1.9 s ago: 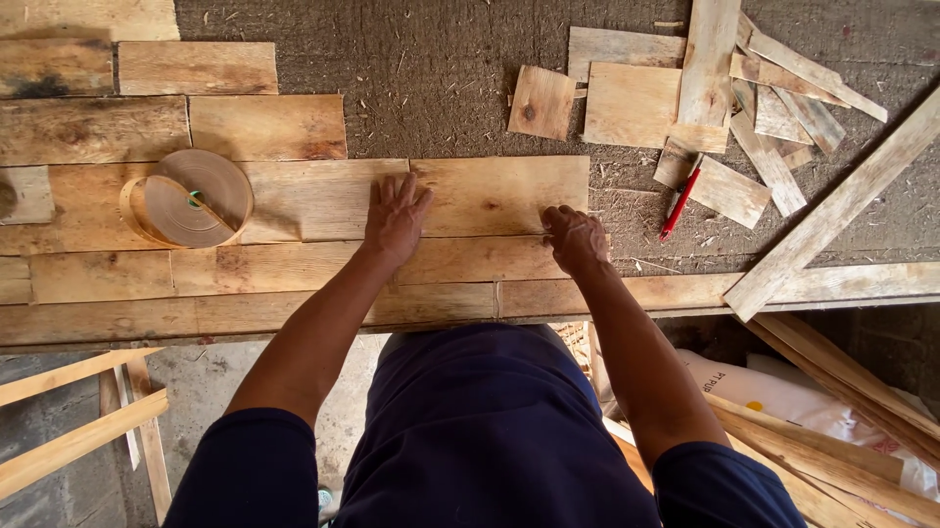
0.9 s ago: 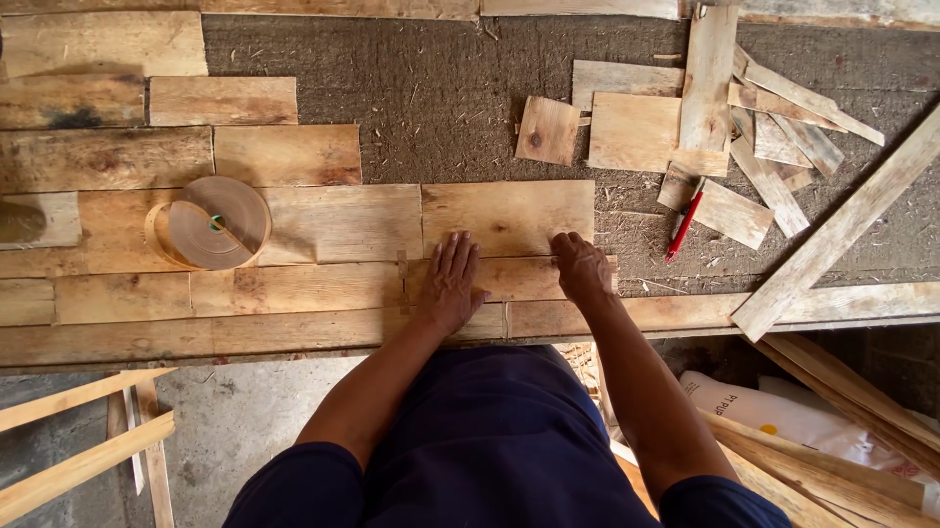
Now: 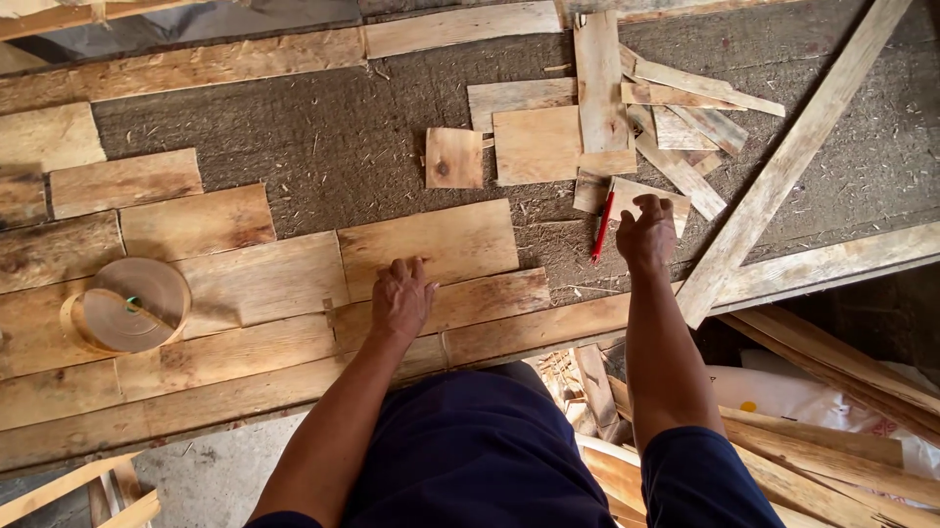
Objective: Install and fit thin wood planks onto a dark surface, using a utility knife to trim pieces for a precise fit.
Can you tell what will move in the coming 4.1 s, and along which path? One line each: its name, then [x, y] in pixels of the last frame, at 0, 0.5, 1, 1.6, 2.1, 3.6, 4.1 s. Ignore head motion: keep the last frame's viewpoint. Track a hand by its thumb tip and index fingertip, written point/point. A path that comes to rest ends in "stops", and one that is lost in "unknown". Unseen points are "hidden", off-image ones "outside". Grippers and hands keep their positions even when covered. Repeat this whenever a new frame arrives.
long stained wood plank: [536, 97] [536, 97] [536, 97] [536, 97] [536, 97] [567, 54] [419, 155]
pale plank with notched end: [599, 82] [599, 82] [603, 82] [607, 52] [724, 109] stops
left hand: [436, 285]/[414, 255] [444, 284]/[420, 254] [446, 283]/[420, 254] [447, 284]/[419, 254] [448, 286]/[421, 254] [434, 269]/[409, 265] [337, 222]/[331, 210]
right hand: [624, 215]/[639, 203] [592, 154]/[627, 131] [593, 158]/[634, 125] [621, 132]/[622, 139] [568, 112]/[573, 90] [583, 90]/[590, 91] [450, 177]/[461, 186]

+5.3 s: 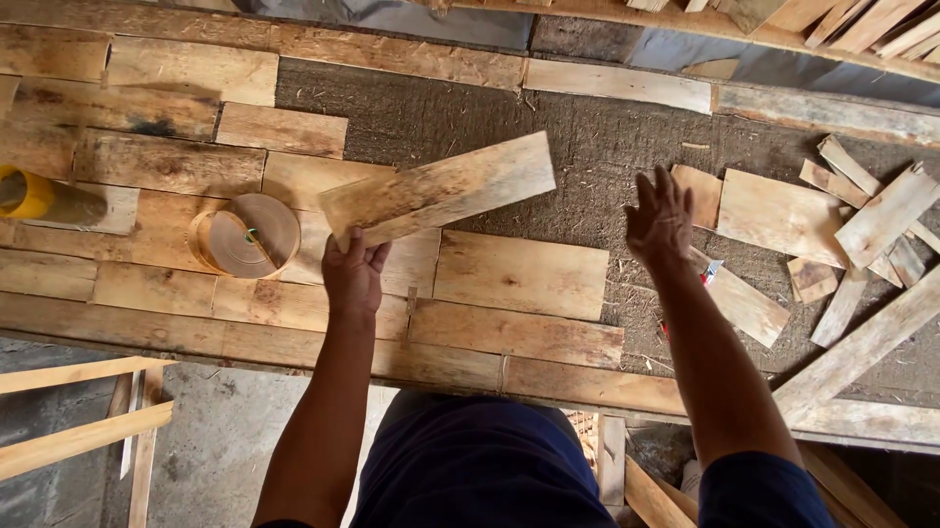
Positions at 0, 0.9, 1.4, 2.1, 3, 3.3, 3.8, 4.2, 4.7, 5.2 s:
long stained wood plank: [438, 189] [519, 214] [491, 205] [493, 204] [508, 175] [508, 199] [499, 198] [490, 195] [493, 194] [469, 156]
left hand: [355, 224]/[355, 217] [410, 239]/[409, 238] [387, 251]/[387, 220] [391, 251]/[394, 218] [389, 246]/[393, 215] [388, 247]/[393, 214] [390, 247]/[399, 211] [391, 246]/[398, 211] [391, 244]/[396, 210] [371, 201]/[357, 173]
right hand: [628, 210]/[644, 172] [511, 251]/[510, 190] [485, 235]/[481, 180] [488, 237]/[483, 180] [516, 162]/[508, 162] [505, 171]/[500, 176] [494, 171]/[497, 175] [490, 198]/[492, 159] [511, 225]/[495, 169] [487, 194]/[479, 144]

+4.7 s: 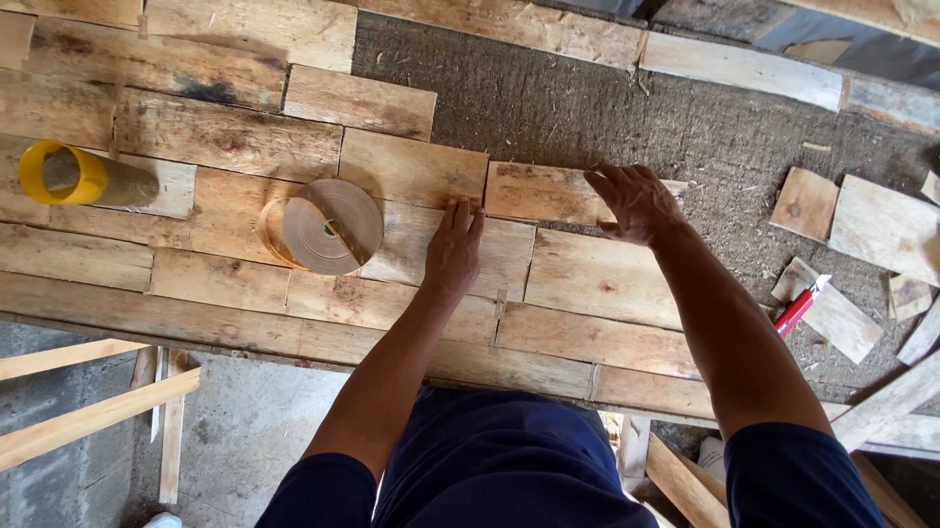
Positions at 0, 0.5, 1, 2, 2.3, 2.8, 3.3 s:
long stained wood plank: [585, 198] [568, 156] [538, 143] stops
left hand: [468, 244]/[477, 208] [450, 196]/[439, 164] [447, 190]/[430, 155] [446, 188]/[431, 150] [446, 189]/[430, 151] [446, 187]/[432, 150] [441, 178]/[429, 147]
right hand: [597, 231]/[589, 169] [581, 198]/[579, 142] [549, 180]/[543, 125] [546, 175]/[537, 126] [544, 174]/[535, 129] [548, 170]/[537, 127] [536, 270]/[540, 243]

